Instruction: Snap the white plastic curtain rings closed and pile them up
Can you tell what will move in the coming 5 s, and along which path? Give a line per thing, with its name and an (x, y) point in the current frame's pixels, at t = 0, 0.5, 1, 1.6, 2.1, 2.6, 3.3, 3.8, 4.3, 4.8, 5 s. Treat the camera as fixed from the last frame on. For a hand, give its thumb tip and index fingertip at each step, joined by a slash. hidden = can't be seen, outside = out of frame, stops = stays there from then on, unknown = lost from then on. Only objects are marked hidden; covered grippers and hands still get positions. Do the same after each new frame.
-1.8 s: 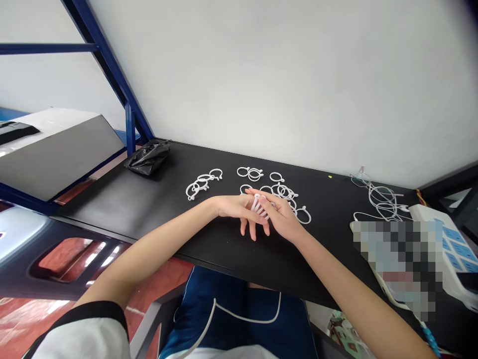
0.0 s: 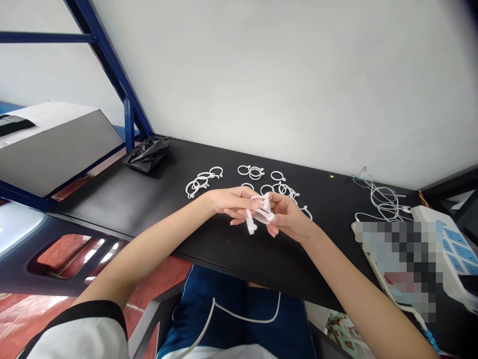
bunch of white curtain rings: (260, 213) (261, 205) (260, 209) (255, 217) (254, 219) (257, 214) (264, 225) (267, 210) (222, 150) (203, 168) (203, 171)
left hand: (262, 204)/(259, 217) (267, 189)/(262, 209) (265, 203)/(255, 216) (257, 221)/(254, 226) (254, 219)/(253, 226) (258, 218)/(255, 223) (256, 237)/(256, 242) (261, 220)/(254, 225) (227, 164)/(212, 169) (209, 170)/(204, 174) (210, 168)/(205, 173)
right hand: (269, 220)/(266, 211) (263, 212)/(265, 202) (260, 222)/(266, 211) (263, 222)/(264, 216) (263, 217)/(262, 220) (259, 233)/(257, 217) (299, 220)/(270, 242) (295, 184)/(270, 221) (292, 177)/(278, 190) (291, 178)/(281, 192) (292, 178)/(282, 192)

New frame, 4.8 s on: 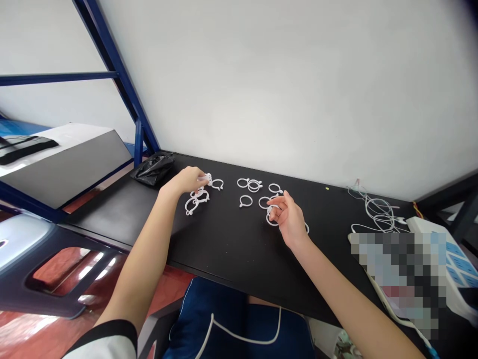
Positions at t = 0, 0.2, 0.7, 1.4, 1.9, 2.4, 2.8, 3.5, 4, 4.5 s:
bunch of white curtain rings: hidden hidden hidden hidden (266, 216) (269, 205) (277, 200) (263, 212) (261, 206) (265, 208)
left hand: (210, 183)/(205, 187) (211, 181)/(206, 186) (210, 173)/(207, 176) (246, 205)/(244, 208) (253, 185)/(241, 199) (259, 195)/(258, 188) (261, 214)/(270, 200) (263, 202)/(264, 200) (264, 209)/(265, 195) (267, 205)/(272, 198)
right hand: (283, 191)/(275, 203) (284, 190)/(276, 203) (282, 192)/(277, 204) (282, 213)/(274, 208) (264, 210)/(265, 213) (274, 200)/(276, 200) (279, 196)/(284, 196) (267, 207)/(267, 212) (266, 203)/(267, 205) (263, 207)/(265, 206)

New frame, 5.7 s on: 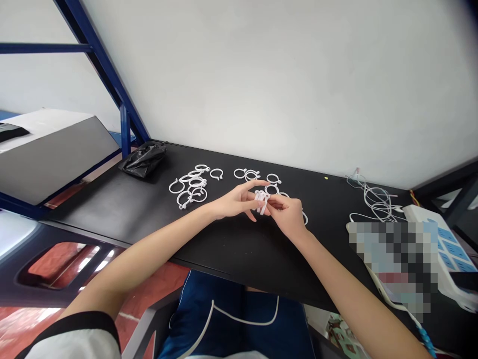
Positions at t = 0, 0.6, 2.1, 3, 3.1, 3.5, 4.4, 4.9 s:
bunch of white curtain rings: (261, 201) (245, 189) (263, 199) (262, 207) (260, 208) (258, 214) (255, 205) (250, 205)
left hand: (266, 204)/(271, 186) (252, 179)/(251, 178) (271, 214)/(265, 211) (258, 223)/(253, 227) (256, 221)/(245, 224) (249, 208)/(241, 209) (254, 203)/(254, 205) (251, 207)/(247, 212)
right hand: (261, 202)/(259, 205) (263, 203)/(262, 203) (265, 198)/(256, 187) (265, 204)/(254, 204) (265, 219)/(254, 203) (258, 222)/(255, 211) (244, 218)/(251, 210) (240, 218)/(238, 218)

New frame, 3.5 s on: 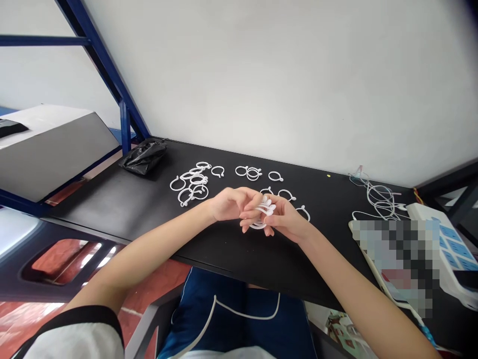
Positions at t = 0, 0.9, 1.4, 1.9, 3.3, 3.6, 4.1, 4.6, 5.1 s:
bunch of white curtain rings: (261, 212) (257, 203) (253, 203) (249, 210) hidden hidden hidden hidden hidden
bunch of white curtain rings: (249, 173) (249, 173) (249, 173) (249, 173) (249, 173) (253, 174) (256, 173) (254, 163) (255, 168)
white curtain ring: (275, 177) (275, 177) (275, 177) (275, 177) (275, 177) (275, 177) (275, 177) (270, 177) (270, 187)
left hand: (253, 206)/(244, 207) (257, 201)/(256, 203) (253, 205)/(250, 209) (259, 210)/(253, 217) (236, 173)/(233, 164) (247, 180)/(244, 171) (257, 184)/(254, 177) (255, 168)/(252, 170) (259, 175)/(255, 171)
right hand: (261, 220)/(258, 209) (247, 216)/(254, 208) (243, 216)/(241, 216) (243, 227)/(239, 225) (296, 184)/(295, 184) (300, 183)/(299, 182) (298, 173)/(296, 174) (267, 172)/(268, 169) (275, 195)/(261, 182)

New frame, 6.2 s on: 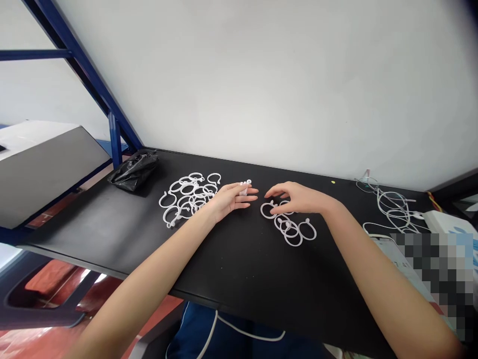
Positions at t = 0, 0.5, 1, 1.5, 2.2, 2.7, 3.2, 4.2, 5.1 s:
bunch of white curtain rings: (245, 188) (245, 185) (244, 183) (246, 184) (252, 184) (258, 190) (262, 197) (259, 204) (255, 208)
white curtain ring: (268, 210) (267, 209) (264, 206) (261, 206) (265, 190) hidden hidden hidden hidden
left hand: (251, 183)/(253, 186) (256, 183)/(254, 192) (254, 184)/(253, 189) (256, 184)/(255, 190) (263, 187)/(264, 193) (268, 199)/(270, 196) (274, 211)/(275, 210) (267, 208)/(279, 214) (260, 209)/(255, 226)
right hand: (273, 212)/(264, 200) (264, 204)/(267, 204) (269, 199)/(272, 201) (260, 203)/(262, 200) (265, 187)/(273, 186) (267, 191)/(265, 177) (253, 187)/(244, 188) (252, 198)/(241, 191) (267, 218)/(251, 198)

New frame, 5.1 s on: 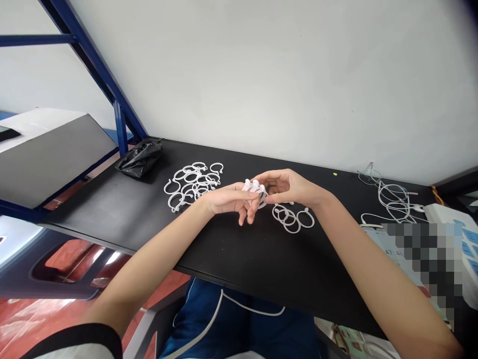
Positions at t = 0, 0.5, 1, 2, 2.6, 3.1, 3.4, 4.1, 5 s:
bunch of white curtain rings: (255, 192) (258, 201) (255, 213) (250, 192) (260, 203) (261, 207) (262, 205) (225, 177) (232, 179)
left hand: (259, 194)/(255, 210) (251, 202)/(253, 220) (252, 207)/(254, 222) (251, 172)/(241, 197) (258, 209)/(259, 219) (248, 218)/(245, 225) (252, 217)/(252, 224) (227, 180)/(216, 187) (278, 223)/(283, 219)
right hand: (266, 203)/(252, 185) (264, 219)/(261, 202) (265, 214)/(261, 210) (248, 214)/(253, 192) (271, 235)/(258, 219) (277, 151)/(283, 215) (275, 158)/(278, 217) (300, 146)/(298, 156) (289, 199)/(292, 197)

